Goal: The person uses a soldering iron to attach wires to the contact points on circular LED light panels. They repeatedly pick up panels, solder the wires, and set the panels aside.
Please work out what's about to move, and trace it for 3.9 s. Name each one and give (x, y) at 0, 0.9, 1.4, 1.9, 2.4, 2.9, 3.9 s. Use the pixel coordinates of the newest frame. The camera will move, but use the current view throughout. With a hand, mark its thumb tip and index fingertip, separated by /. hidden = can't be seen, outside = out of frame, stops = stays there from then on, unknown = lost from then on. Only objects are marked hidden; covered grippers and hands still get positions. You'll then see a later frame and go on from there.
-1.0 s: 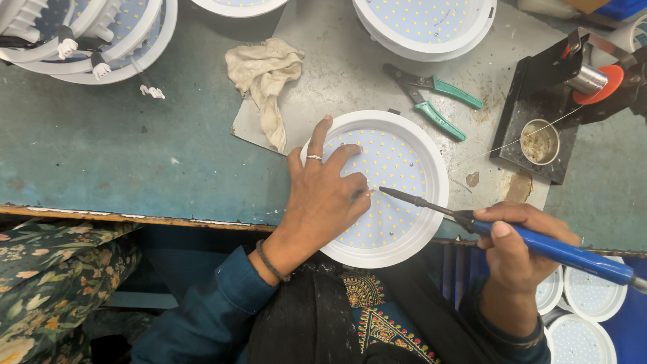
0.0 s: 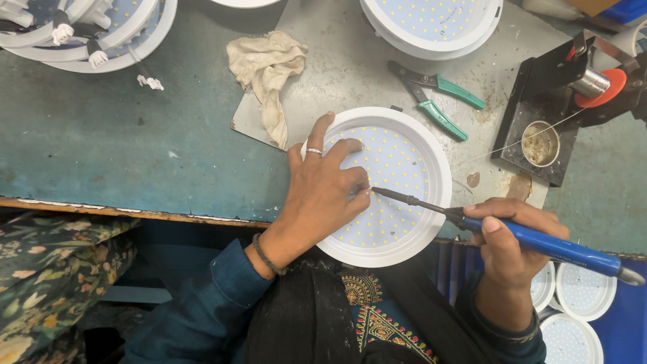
blue-handled soldering iron: (490, 225) (489, 223) (493, 223) (511, 160) (465, 158) (440, 174) (412, 170)
round white LED panel: (375, 187) (373, 187) (374, 186) (373, 185) (337, 191) (342, 185) (336, 187)
left hand: (362, 195)/(357, 192) (361, 195)/(356, 192) (362, 195)/(357, 190) (319, 214)/(289, 165) (373, 125)/(399, 88) (338, 203)/(345, 196) (340, 201)/(339, 195)
right hand: (489, 222)/(478, 211) (491, 219)/(480, 207) (502, 220)/(491, 210) (520, 190)/(517, 153) (428, 193)/(461, 162) (405, 206)/(434, 181) (394, 207)/(405, 175)

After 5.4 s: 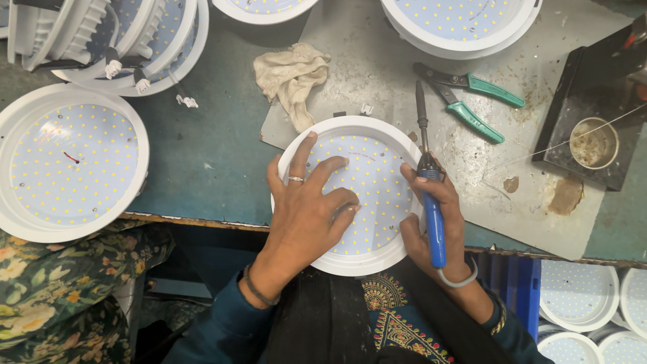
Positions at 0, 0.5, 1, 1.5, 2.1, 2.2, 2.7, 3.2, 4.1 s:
blue-handled soldering iron: (429, 178) (429, 180) (430, 179) (430, 176) (433, 176) (435, 177) (485, 231) (485, 238) (489, 239)
right hand: (413, 215)/(419, 180) (414, 216)/(418, 182) (413, 215)/(418, 181) (414, 215)/(418, 181) (414, 214)/(421, 180) (412, 213)/(426, 180) (491, 254)/(493, 216) (484, 228)/(475, 220) (488, 228)/(480, 219)

